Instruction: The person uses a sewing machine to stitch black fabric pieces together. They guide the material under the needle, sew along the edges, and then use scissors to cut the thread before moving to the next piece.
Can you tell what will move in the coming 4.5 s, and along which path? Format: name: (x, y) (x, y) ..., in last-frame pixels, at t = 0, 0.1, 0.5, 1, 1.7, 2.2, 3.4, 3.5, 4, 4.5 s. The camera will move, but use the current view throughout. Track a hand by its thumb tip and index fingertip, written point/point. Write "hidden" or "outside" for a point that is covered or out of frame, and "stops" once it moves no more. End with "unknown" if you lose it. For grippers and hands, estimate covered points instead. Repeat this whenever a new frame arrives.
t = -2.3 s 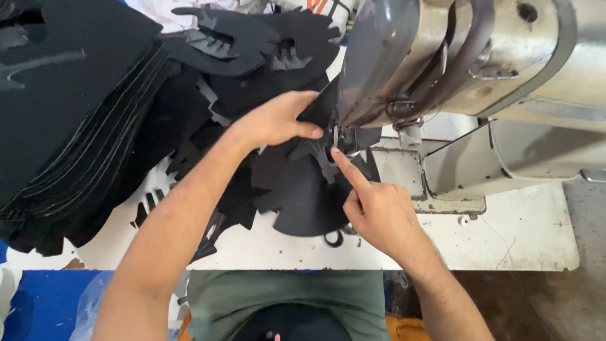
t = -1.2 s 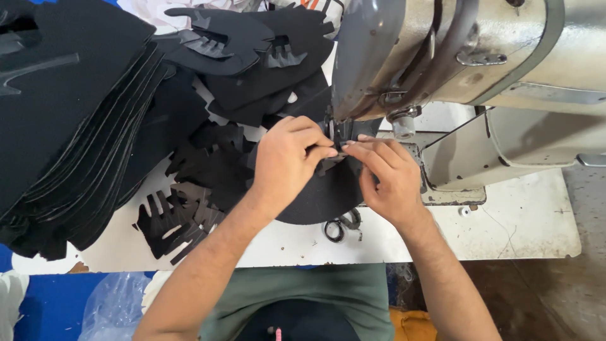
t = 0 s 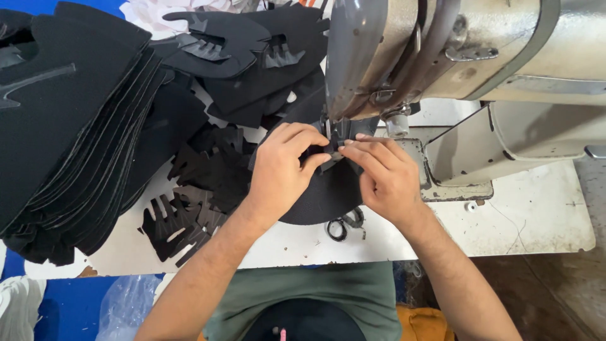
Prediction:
black fabric shoe upper with grey overlays: (329, 163) (329, 164) (329, 164) (332, 165) (331, 166) (330, 164) (319, 159) (319, 160) (316, 155) (321, 148)
left hand: (326, 157)/(322, 143) (329, 157)/(325, 146) (330, 158)/(327, 147) (326, 155)/(325, 148) (328, 155)/(325, 151) (323, 167)/(327, 156) (319, 142)/(306, 119) (319, 141)/(308, 118) (320, 136)/(310, 117) (316, 127)/(307, 115)
right hand: (373, 168)/(345, 149) (373, 168)/(346, 148) (371, 168)/(344, 150) (370, 166)/(345, 150) (368, 168)/(342, 145) (373, 170)/(349, 149) (370, 176)/(333, 153) (366, 174)/(332, 150) (365, 178)/(329, 148) (382, 225)/(379, 197)

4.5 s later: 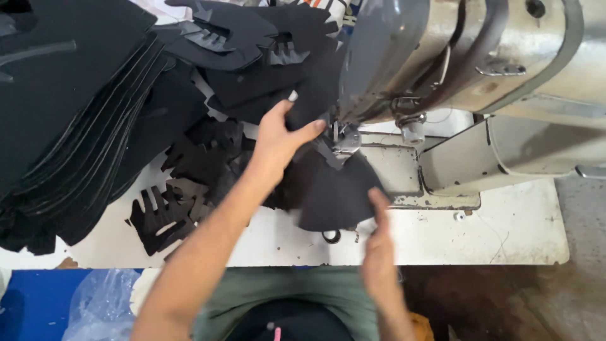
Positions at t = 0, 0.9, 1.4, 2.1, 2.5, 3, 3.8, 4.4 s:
black fabric shoe upper with grey overlays: (324, 147) (329, 139) (328, 139) (327, 134) (315, 135) (315, 138) (324, 123) (322, 149)
left hand: (322, 125)/(312, 113) (318, 137)/(303, 121) (317, 139)/(302, 123) (305, 127)/(308, 124) (330, 160)/(326, 158) (330, 161)/(330, 155) (321, 143)/(313, 125) (315, 140)/(320, 109)
right hand: (380, 225)/(377, 198) (522, 179)/(567, 160) (526, 182)/(573, 155) (510, 196)/(560, 164) (464, 160)/(474, 141) (368, 157)/(348, 140) (344, 173)/(343, 143) (343, 180)/(336, 146)

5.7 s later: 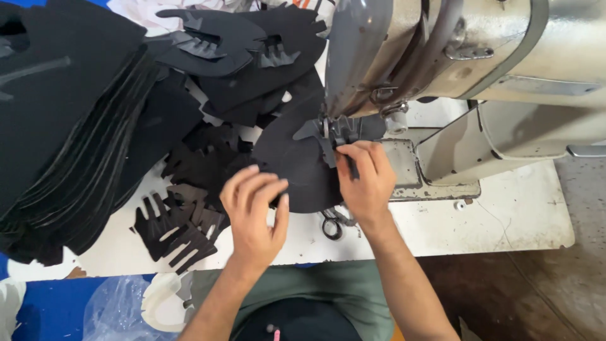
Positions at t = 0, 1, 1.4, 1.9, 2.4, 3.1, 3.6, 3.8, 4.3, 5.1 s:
black fabric shoe upper with grey overlays: (314, 152) (320, 155) (323, 149) (325, 148) (322, 155) stops
left hand: (284, 195)/(282, 183) (325, 166)/(317, 146) (327, 156)/(317, 142) (330, 155)/(319, 146) (323, 141)/(314, 140) (322, 148)/(320, 142) (322, 150)/(317, 143) (325, 153)/(323, 140) (318, 153)/(318, 147) (318, 152)/(320, 144)
right hand: (339, 155)/(343, 146) (351, 158)/(336, 138) (355, 162)/(335, 139) (354, 163)/(336, 139) (352, 167)/(337, 141) (353, 166)/(330, 141) (360, 160)/(349, 140) (361, 161)/(347, 140) (354, 164)/(330, 142) (361, 162)/(337, 140)

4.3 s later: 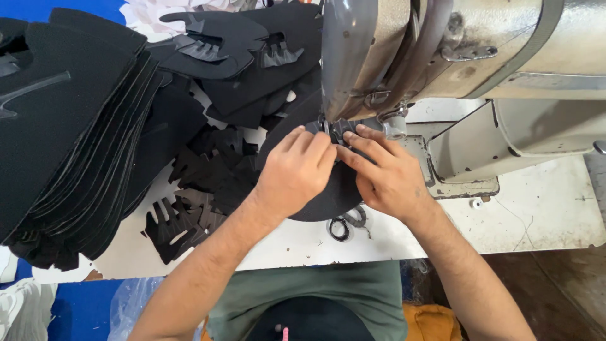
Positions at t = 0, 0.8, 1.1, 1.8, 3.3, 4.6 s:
right hand: (364, 167)/(337, 146) (371, 166)/(345, 144) (369, 166)/(344, 145) (369, 166)/(344, 145) (365, 211)/(354, 193) (367, 169)/(347, 147)

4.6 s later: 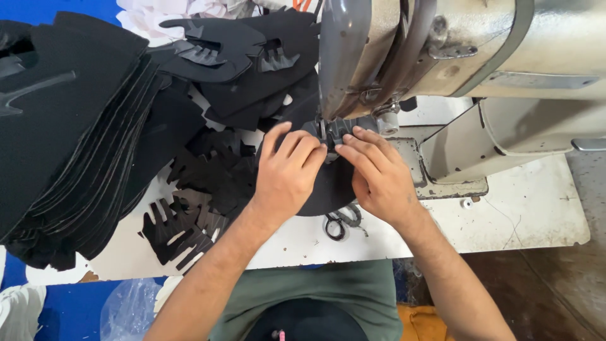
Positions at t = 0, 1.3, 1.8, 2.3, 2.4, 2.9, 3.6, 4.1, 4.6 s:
black fabric shoe upper with grey overlays: (329, 155) (317, 149) (325, 141) (331, 142) (331, 142) (324, 141) (324, 135) (299, 132) (320, 134)
left hand: (320, 157)/(322, 148) (311, 111)/(300, 95) (307, 137)/(305, 120) (314, 141)/(300, 124) (313, 142)/(299, 124) (313, 137)/(297, 134) (304, 136)/(306, 129) (323, 159)/(324, 162) (307, 140)/(302, 128)
right hand: (362, 166)/(343, 145) (362, 207)/(362, 177) (381, 180)/(398, 155) (360, 193)/(381, 164) (359, 192)/(381, 162) (366, 179)/(384, 149) (376, 172)/(387, 146) (377, 135)/(386, 112) (371, 183)/(378, 168)

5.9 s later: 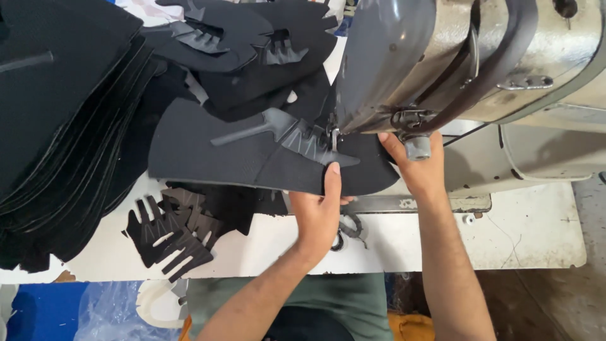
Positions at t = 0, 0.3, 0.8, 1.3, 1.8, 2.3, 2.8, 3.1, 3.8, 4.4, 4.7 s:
black fabric shoe upper with grey overlays: (298, 142) (301, 141) (325, 132) (328, 134) (329, 135) (332, 128) (298, 97) (280, 79) (281, 79) (276, 86) (280, 112)
left hand: (337, 167)/(341, 167) (336, 164)/(342, 165) (323, 151)/(318, 138) (327, 150)/(320, 131) (324, 147)/(322, 135) (323, 138)/(322, 126) (305, 132)/(303, 120) (288, 115)/(280, 101) (298, 113)/(290, 90) (300, 115)/(295, 103) (278, 241)/(272, 210)
right hand: (382, 134)/(387, 126) (382, 138)/(393, 127) (375, 179)/(382, 169) (375, 180)/(384, 170) (359, 191)/(364, 181) (366, 179)/(371, 169) (381, 121)/(388, 113) (384, 99)/(384, 87) (392, 83)/(384, 74) (378, 187)/(370, 181) (392, 198)/(385, 191)

